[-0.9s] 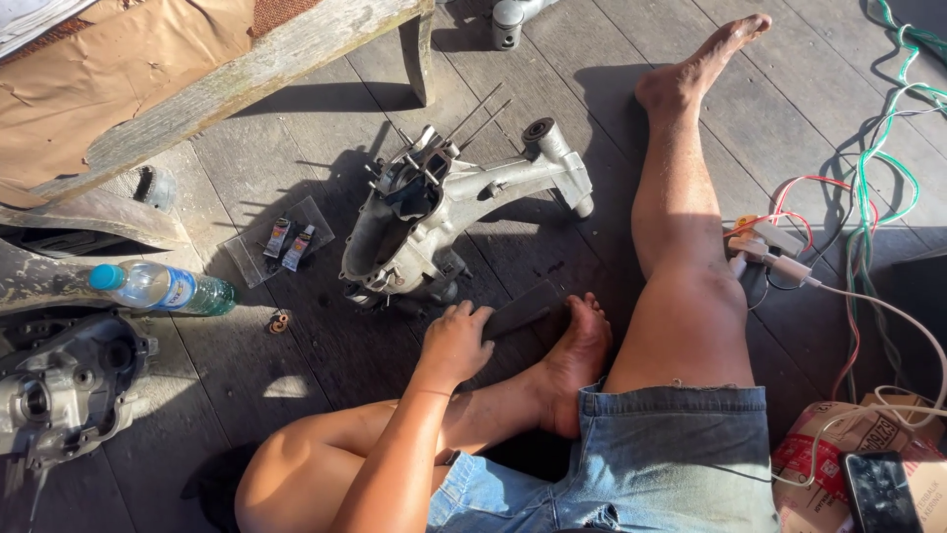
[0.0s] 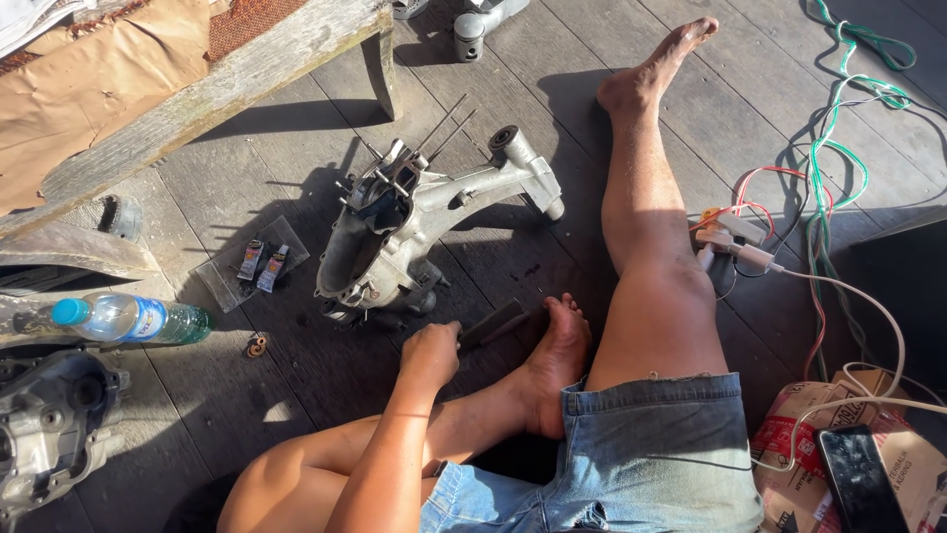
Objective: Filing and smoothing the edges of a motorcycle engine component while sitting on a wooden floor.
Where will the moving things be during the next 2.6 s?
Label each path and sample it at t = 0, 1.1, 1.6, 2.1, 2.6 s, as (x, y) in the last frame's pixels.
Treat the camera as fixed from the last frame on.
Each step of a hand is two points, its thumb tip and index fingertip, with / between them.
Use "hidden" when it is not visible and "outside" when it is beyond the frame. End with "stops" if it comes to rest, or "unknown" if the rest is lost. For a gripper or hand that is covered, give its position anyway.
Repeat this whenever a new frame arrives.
flat dark metal file: (487, 326) (474, 319) (468, 322) stops
left hand: (451, 345)/(451, 340) (452, 348)/(444, 332) (446, 353)/(438, 336) (443, 359)/(437, 340) (440, 361)/(434, 340)
right hand: (625, 68)/(701, 25) (642, 74)/(706, 20) (632, 65)/(706, 18) (638, 77)/(703, 18) (639, 83)/(700, 22)

